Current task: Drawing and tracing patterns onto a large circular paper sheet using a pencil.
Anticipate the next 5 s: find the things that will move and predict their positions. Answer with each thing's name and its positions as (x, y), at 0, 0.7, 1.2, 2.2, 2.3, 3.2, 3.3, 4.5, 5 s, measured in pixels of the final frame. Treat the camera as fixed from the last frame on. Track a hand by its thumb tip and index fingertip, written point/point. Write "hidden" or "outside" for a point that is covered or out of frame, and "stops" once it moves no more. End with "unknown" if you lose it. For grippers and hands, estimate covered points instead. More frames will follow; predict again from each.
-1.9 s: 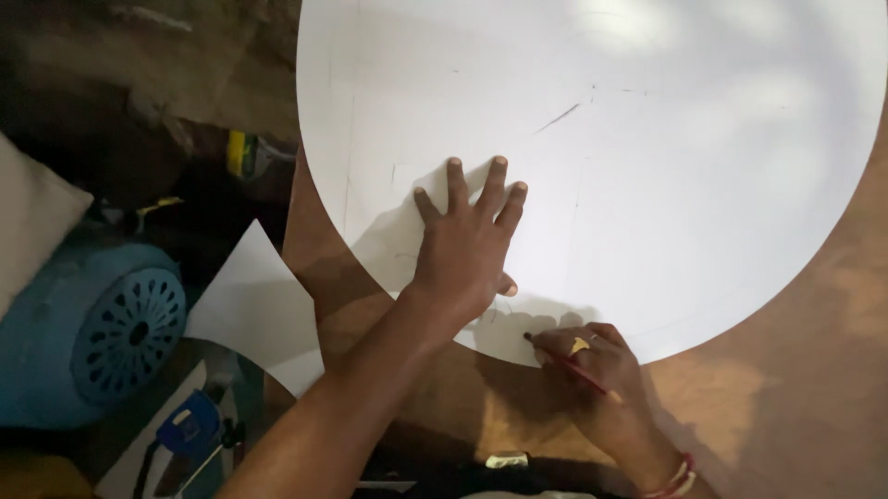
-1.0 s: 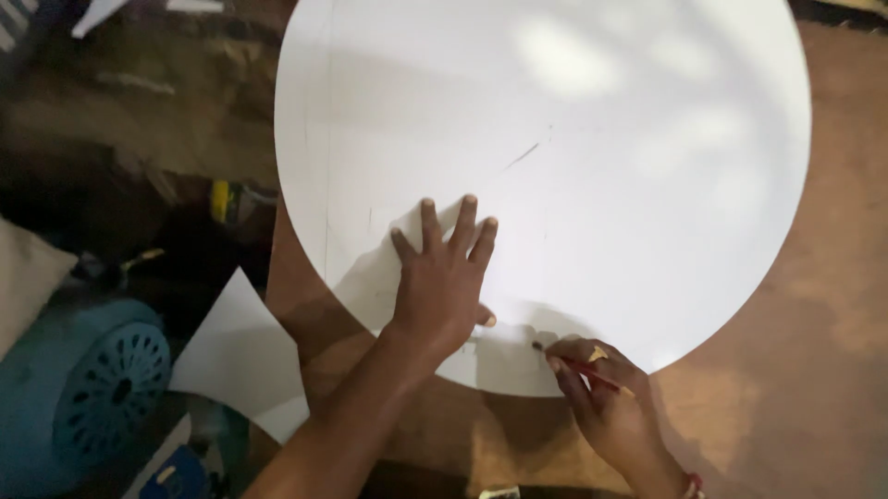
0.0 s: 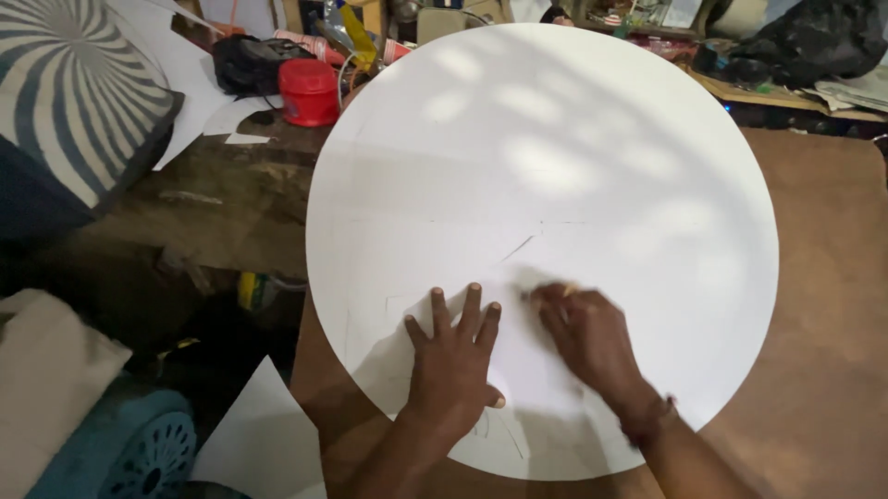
red pencil with black end: (558, 299) (557, 275) (544, 257) (548, 261) (544, 275) (571, 272) (572, 273) (576, 265) (567, 273)
right hand: (540, 305)/(535, 297) (535, 277)/(532, 274) (527, 265)/(525, 266) (533, 270)/(530, 267) (532, 276)/(528, 270) (557, 281)/(548, 278) (557, 275)/(552, 274) (556, 272)/(555, 272) (551, 280)/(547, 279)

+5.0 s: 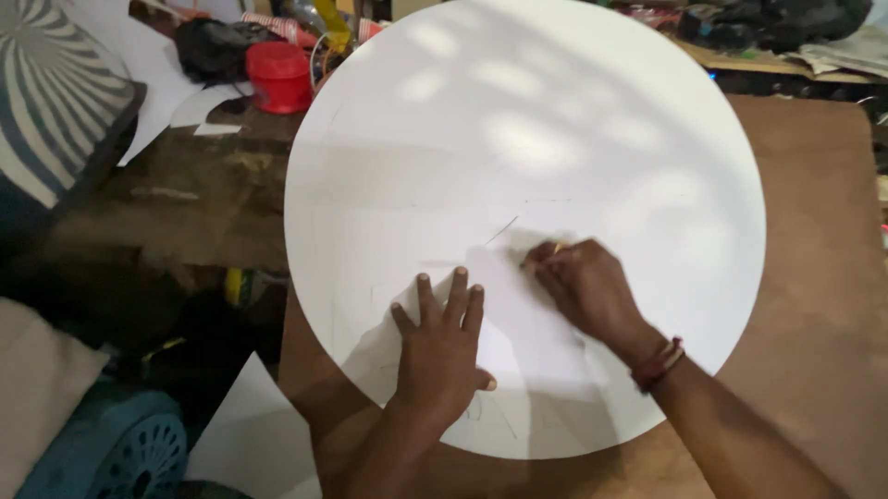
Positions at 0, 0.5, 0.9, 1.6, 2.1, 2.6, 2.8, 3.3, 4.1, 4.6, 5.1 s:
red pencil with black end: (552, 258) (542, 272) (537, 246) (534, 238) (552, 249) (566, 247) (554, 297) (520, 350) stops
left hand: (492, 384)/(472, 287) (491, 388)/(476, 289) (490, 383)/(477, 284) (490, 383)/(476, 284) (490, 384)/(474, 286) (491, 382)/(474, 283) (491, 382)/(475, 282) (489, 377)/(454, 298) (479, 370)/(431, 289) (397, 299)/(410, 291) (396, 291)/(446, 273)
right hand: (537, 266)/(533, 264) (527, 274)/(524, 273) (517, 253)/(521, 257) (522, 248)/(524, 252) (535, 257)/(535, 257) (544, 260)/(546, 262) (536, 294)/(518, 273) (507, 340)/(513, 313) (510, 341)/(512, 317) stops

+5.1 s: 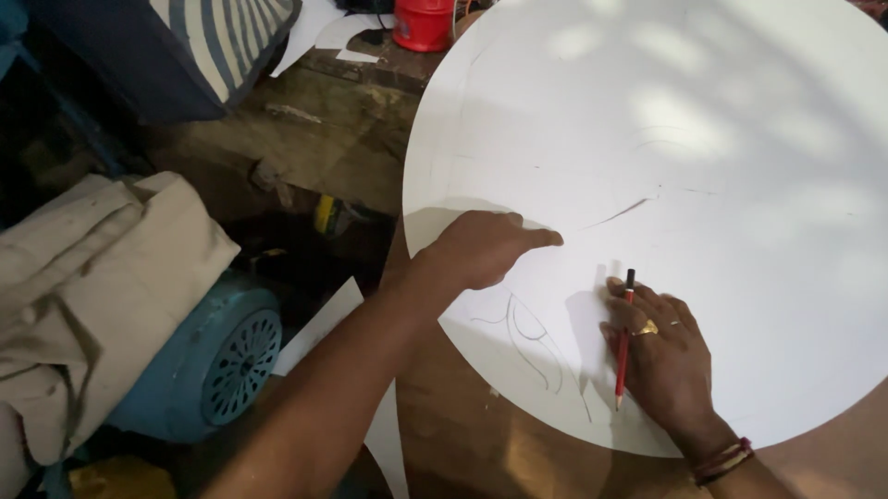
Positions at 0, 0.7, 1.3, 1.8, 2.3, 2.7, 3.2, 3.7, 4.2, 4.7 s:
red pencil with black end: (624, 341) (621, 337) (613, 339) (567, 330) (567, 330) (569, 329) (603, 318) (673, 271) (682, 272) (672, 274)
right hand: (609, 326)/(615, 303) (605, 350)/(652, 285) (588, 329)/(568, 316) (547, 320)/(540, 312) (544, 318)/(538, 310) (549, 319)/(541, 310) (583, 307)/(576, 297) (657, 257)/(648, 251) (668, 256)/(660, 250) (656, 259)/(648, 251)

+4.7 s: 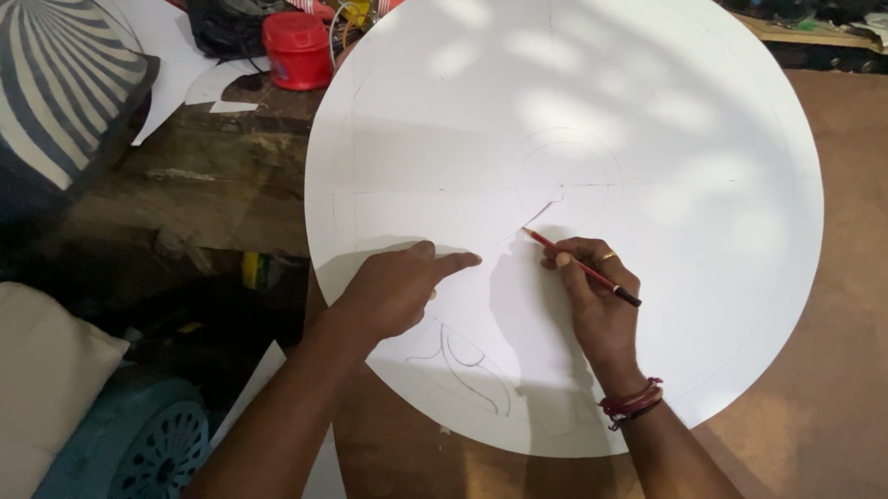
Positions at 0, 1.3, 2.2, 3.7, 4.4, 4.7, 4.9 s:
red pencil with black end: (581, 266) (575, 271) (545, 305) stops
curved white paper template: (254, 388) (254, 388) (254, 388) (289, 428) (319, 377) (397, 246) (421, 263)
left hand: (419, 290)/(472, 260) (419, 286)/(474, 260) (427, 280)/(475, 260) (276, 452)/(224, 455) (258, 378)/(230, 313) (393, 199)/(426, 164) (455, 243)/(478, 215)
right hand: (563, 255)/(557, 248) (558, 261)/(552, 254) (527, 310)/(524, 290) (526, 310)/(523, 289) (527, 309)/(523, 284) (530, 311)/(525, 287) (531, 312)/(529, 289)

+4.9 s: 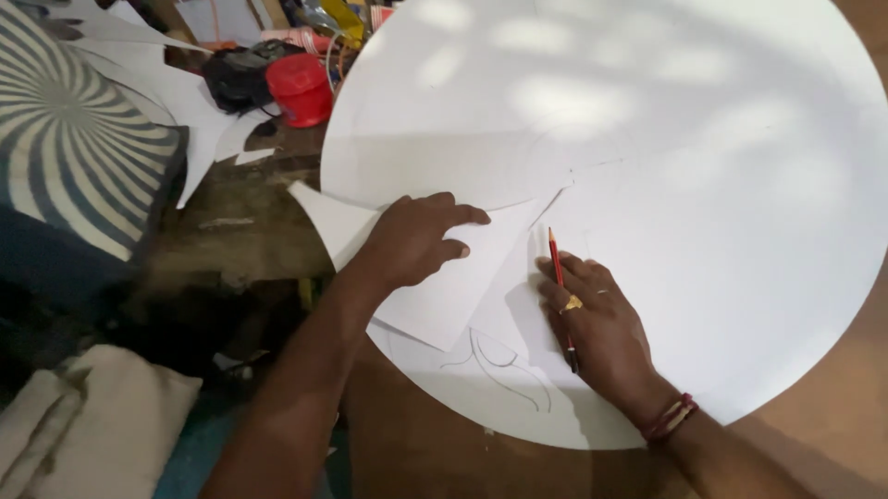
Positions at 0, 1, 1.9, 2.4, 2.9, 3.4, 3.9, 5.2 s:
red pencil with black end: (562, 299) (563, 301) (562, 303) (562, 305) (564, 303) (563, 300) (562, 298) (537, 308)
curved white paper template: (427, 274) (421, 259) (415, 257) (417, 257) (416, 256) (414, 254) (416, 256) (408, 260)
left hand: (461, 248)/(480, 215) (469, 263)/(497, 218) (468, 261)/(499, 218) (468, 260)/(499, 217) (469, 260)/(500, 217) (468, 259)/(498, 218) (468, 261)/(502, 224) (470, 288)/(502, 224)
right hand: (549, 305)/(542, 282) (545, 306)/(540, 282) (545, 312)/(537, 286) (543, 312)/(540, 287) (546, 311)/(540, 283) (552, 308)/(541, 282) (551, 305)/(542, 282) (516, 310)/(512, 310)

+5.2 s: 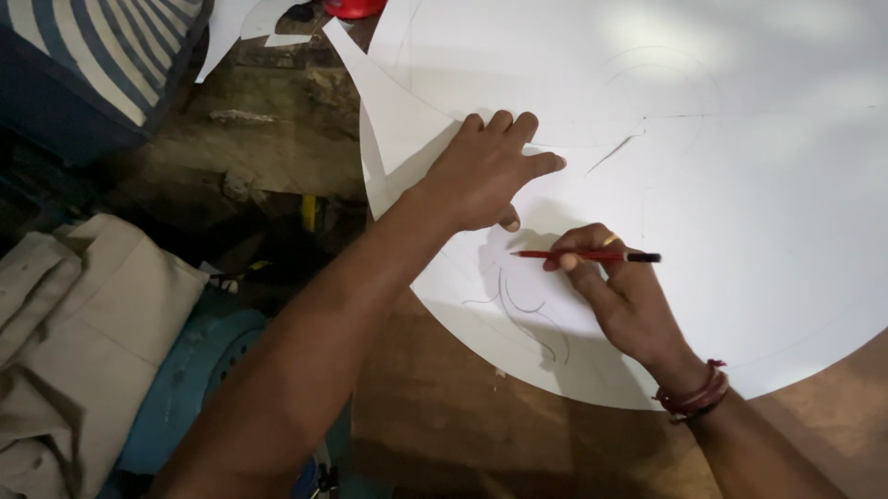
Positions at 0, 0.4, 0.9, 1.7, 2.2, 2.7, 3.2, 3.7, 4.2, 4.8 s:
red pencil with black end: (586, 256) (561, 256) (557, 255) (610, 210) (673, 168) (629, 205) (606, 219) stops
curved white paper template: (458, 183) (456, 182) (456, 181) (457, 183) (464, 181) (461, 180) (430, 296) (364, 391) (320, 455) (320, 455)
left hand: (507, 227)/(556, 162) (506, 227)/(555, 163) (507, 227)/(556, 163) (508, 225)/(556, 162) (509, 224)/(558, 160) (507, 221)/(554, 158) (365, 263)/(363, 217) unknown
right hand: (565, 256)/(555, 256) (541, 262)/(536, 262) (535, 263)/(530, 258) (590, 213)/(584, 212) (650, 166)/(640, 166) (612, 211)/(609, 192) (591, 228)/(592, 200) (584, 228)/(587, 197) stops

